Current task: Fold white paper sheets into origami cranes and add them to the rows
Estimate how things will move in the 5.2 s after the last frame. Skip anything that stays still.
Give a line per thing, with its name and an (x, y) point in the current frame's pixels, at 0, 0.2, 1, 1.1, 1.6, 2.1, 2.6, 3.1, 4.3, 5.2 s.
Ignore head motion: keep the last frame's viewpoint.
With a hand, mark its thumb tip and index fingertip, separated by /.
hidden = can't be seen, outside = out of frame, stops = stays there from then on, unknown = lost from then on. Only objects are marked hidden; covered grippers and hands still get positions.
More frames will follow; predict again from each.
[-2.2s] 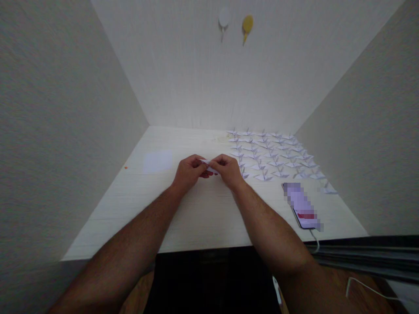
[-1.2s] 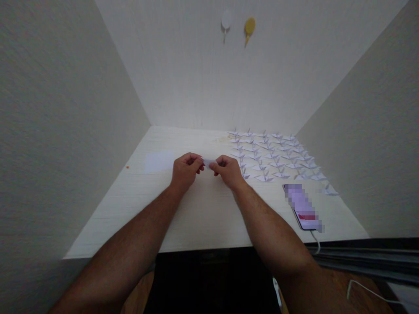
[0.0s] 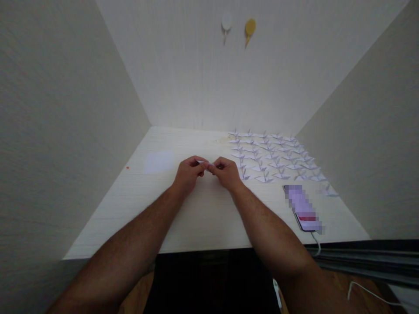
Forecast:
left hand: (210, 164)/(206, 164) (206, 162)/(205, 162) (210, 164)/(203, 169) (208, 162)/(201, 168) (207, 162)/(203, 165) (209, 164)/(205, 165) (208, 163)/(204, 165) (208, 161)/(203, 164) (210, 166)/(207, 152) (208, 167)/(208, 164)
right hand: (206, 165)/(213, 171) (207, 166)/(213, 170) (207, 163)/(214, 168) (207, 164)/(212, 166) (208, 166)/(212, 170) (207, 168)/(211, 172) (208, 169)/(212, 172) (213, 162)/(214, 166) (211, 165)/(211, 156) (211, 167)/(213, 166)

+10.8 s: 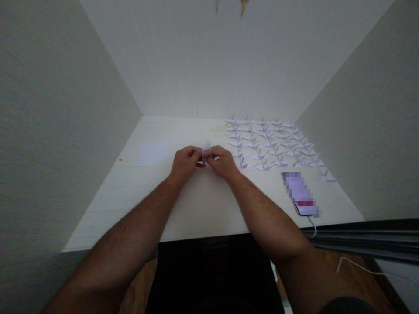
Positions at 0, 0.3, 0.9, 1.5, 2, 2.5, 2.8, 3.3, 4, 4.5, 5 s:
left hand: (204, 150)/(203, 154) (210, 155)/(207, 144) (209, 154)/(205, 151) (209, 155)/(208, 151) (210, 160)/(208, 146) (209, 161)/(208, 145) (208, 162)/(208, 145) (201, 160)/(207, 147) (202, 155)/(204, 150) stops
right hand: (207, 157)/(204, 158) (207, 156)/(208, 156) stops

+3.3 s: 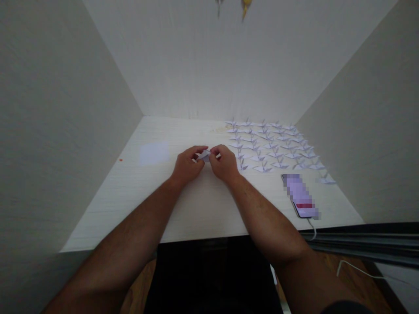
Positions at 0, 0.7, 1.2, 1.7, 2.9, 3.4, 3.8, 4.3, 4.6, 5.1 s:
partly folded white origami paper: (204, 155) (203, 154) (205, 154) (204, 154) (199, 151) stops
left hand: (201, 161)/(207, 148) (202, 156)/(204, 152) (204, 156)/(206, 154) (203, 157)/(205, 153) (204, 154)/(197, 147) (203, 154)/(199, 151) (205, 155)/(203, 150) (201, 153)/(198, 154) (202, 154)/(199, 155) (201, 155)/(198, 149)
right hand: (213, 155)/(212, 155) (206, 156)/(209, 159) (209, 155)/(211, 159) (210, 154)/(209, 157) (206, 154)/(207, 151) (203, 157)/(205, 155) (202, 157)/(205, 156) (203, 155)/(205, 160) (202, 158)/(205, 160) (202, 160)/(204, 165)

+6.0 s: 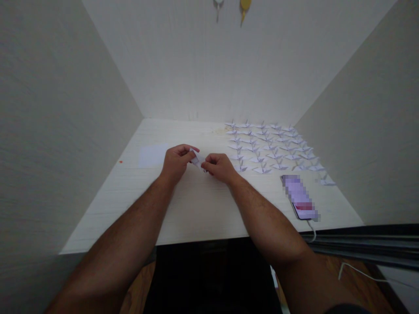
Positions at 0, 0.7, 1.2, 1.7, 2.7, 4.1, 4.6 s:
partly folded white origami paper: (198, 160) (200, 162) (199, 160) (199, 162) (199, 168) (208, 155) (205, 163)
left hand: (196, 153)/(198, 151) (202, 156)/(202, 150) (204, 157)/(199, 156) (205, 160)/(202, 158) (204, 156)/(201, 159) (208, 159)/(206, 156) (207, 161)/(204, 156)
right hand: (202, 164)/(205, 169) (203, 159)/(204, 163) (202, 158)/(204, 161) (204, 159)/(207, 162) (203, 161)/(206, 167) (212, 151)/(214, 154) (206, 158)/(207, 157)

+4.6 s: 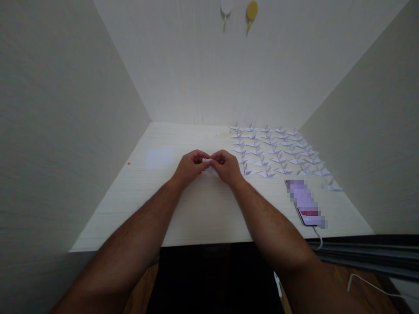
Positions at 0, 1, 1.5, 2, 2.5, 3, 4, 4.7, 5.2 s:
partly folded white origami paper: (209, 166) (206, 165) (209, 160) (209, 157) (208, 158) (210, 159) (210, 158) (209, 160) (207, 155)
left hand: (211, 164)/(209, 159) (201, 164)/(207, 162) (208, 167)/(206, 162) (207, 161)/(202, 159) (207, 159)/(201, 159) (209, 163)/(203, 156) (211, 160)/(208, 162) (208, 162)/(206, 162) (207, 158)/(201, 157)

